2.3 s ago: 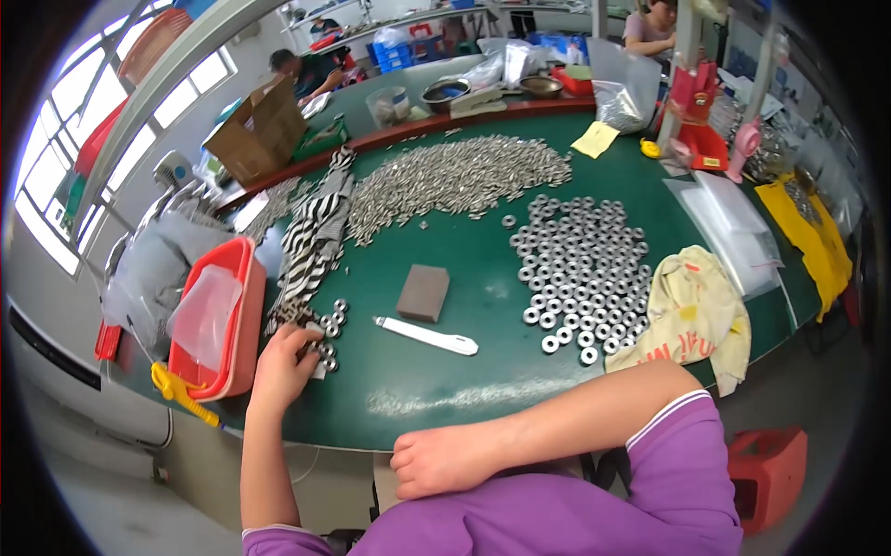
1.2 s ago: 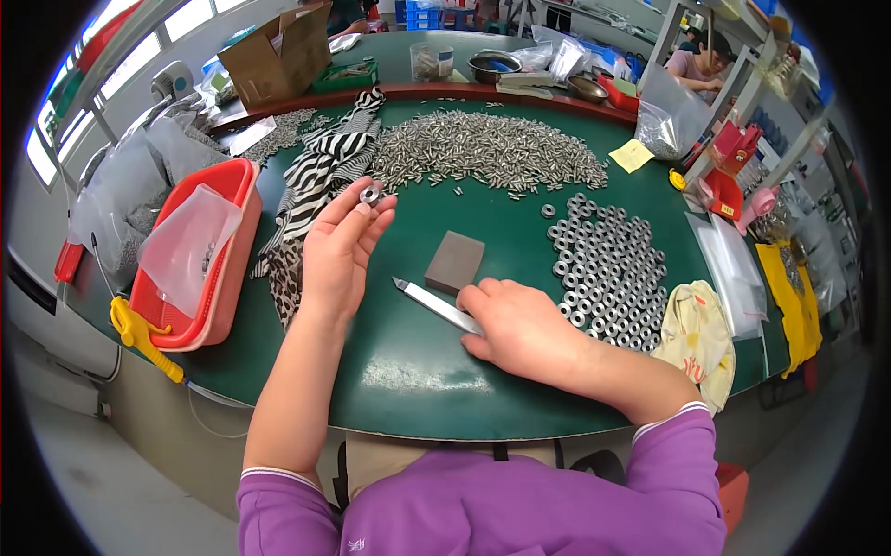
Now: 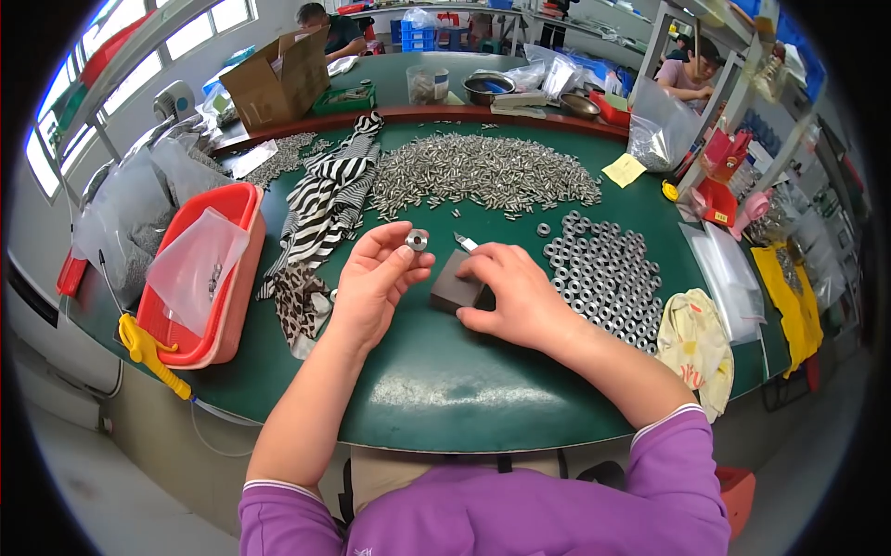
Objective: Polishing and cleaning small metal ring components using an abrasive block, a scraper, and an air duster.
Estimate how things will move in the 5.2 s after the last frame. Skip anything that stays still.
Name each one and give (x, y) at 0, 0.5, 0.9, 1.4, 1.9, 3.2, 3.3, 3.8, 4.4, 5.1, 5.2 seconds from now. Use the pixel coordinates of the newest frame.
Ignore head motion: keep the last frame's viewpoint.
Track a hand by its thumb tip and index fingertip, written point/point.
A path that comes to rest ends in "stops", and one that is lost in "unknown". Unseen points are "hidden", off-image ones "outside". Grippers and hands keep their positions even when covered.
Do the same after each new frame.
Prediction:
small metal ring: (418, 240) hidden hidden hidden hidden (432, 255) (436, 271) hidden hidden hidden hidden
dark gray abrasive block: (457, 282) (459, 239) (456, 244) (458, 239) (452, 243) (475, 229) (466, 243) (454, 259) (443, 279) (461, 254) (456, 254)
left hand: (407, 247)/(408, 229) (424, 260)/(427, 242) (427, 263)/(432, 248) (429, 267)/(432, 252) (428, 266)/(433, 253) (425, 258)/(427, 243) (431, 268)/(432, 254) stops
right hand: (472, 309)/(470, 267) (476, 284)/(476, 224) (473, 293)/(469, 233) (472, 292)/(466, 234) (472, 291)/(464, 233) (491, 268)/(488, 215) (482, 284)/(475, 229) (469, 308)/(457, 253) (463, 319)/(449, 266) (471, 298)/(466, 247) (470, 301)/(463, 246)

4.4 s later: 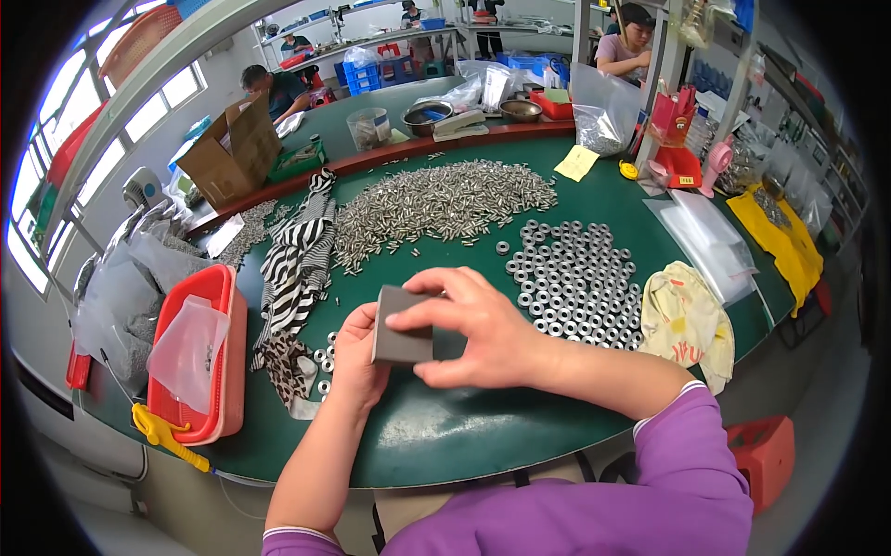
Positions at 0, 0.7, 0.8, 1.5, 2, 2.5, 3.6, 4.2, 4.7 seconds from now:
dark gray abrasive block: (404, 325) (417, 297) (413, 298) (412, 299) (409, 305) (417, 291) hidden (419, 285) (407, 296)
right hand: (431, 358)/(405, 313) (436, 336)/(420, 289) (436, 339)/(417, 289) (436, 340)/(417, 288) (433, 350)/(409, 297) (439, 330)/(423, 277) unknown

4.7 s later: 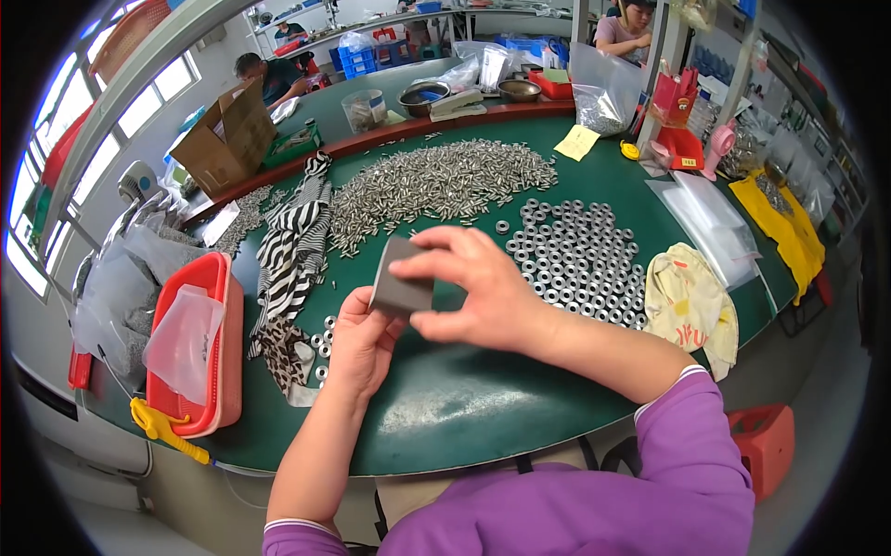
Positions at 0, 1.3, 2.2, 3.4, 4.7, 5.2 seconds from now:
dark gray abrasive block: (402, 277) (415, 263) (410, 280) stops
right hand: (428, 319)/(405, 268) (438, 301)/(418, 251) (429, 322)/(410, 273) (430, 319)/(411, 271) (425, 323)/(408, 275) (425, 325)/(406, 278)

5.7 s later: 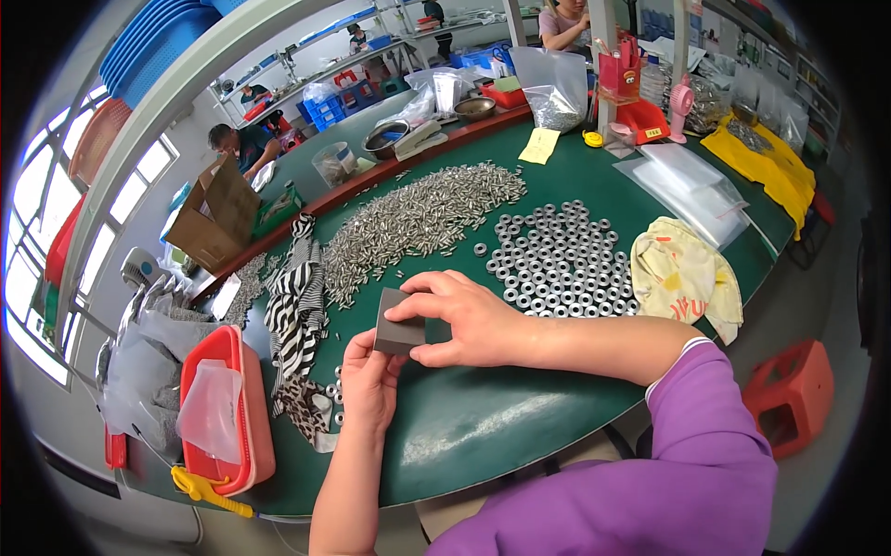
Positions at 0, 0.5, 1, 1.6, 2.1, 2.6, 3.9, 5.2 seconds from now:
dark gray abrasive block: (400, 321) (403, 308) (399, 311) (409, 284) (398, 320) (399, 320) hidden (391, 317)
right hand: (423, 354)/(398, 316) (426, 337)/(402, 300) (425, 341)/(397, 304) (435, 312)/(412, 274) (426, 353)/(399, 314) (425, 356)/(397, 315) unknown

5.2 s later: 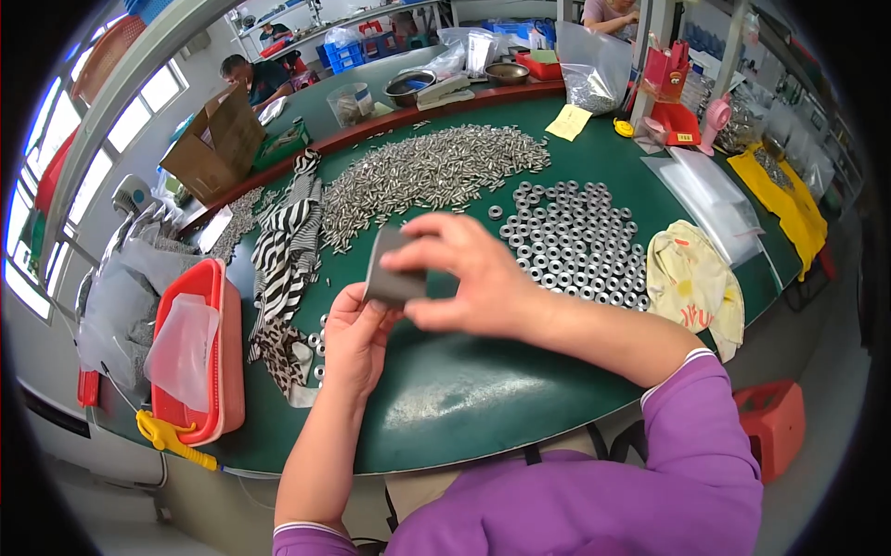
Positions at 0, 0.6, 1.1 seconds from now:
dark gray abrasive block: (397, 267) (423, 233) (419, 236)
right hand: (427, 313)/(402, 268) (444, 269)/(425, 225) (442, 277)/(423, 232)

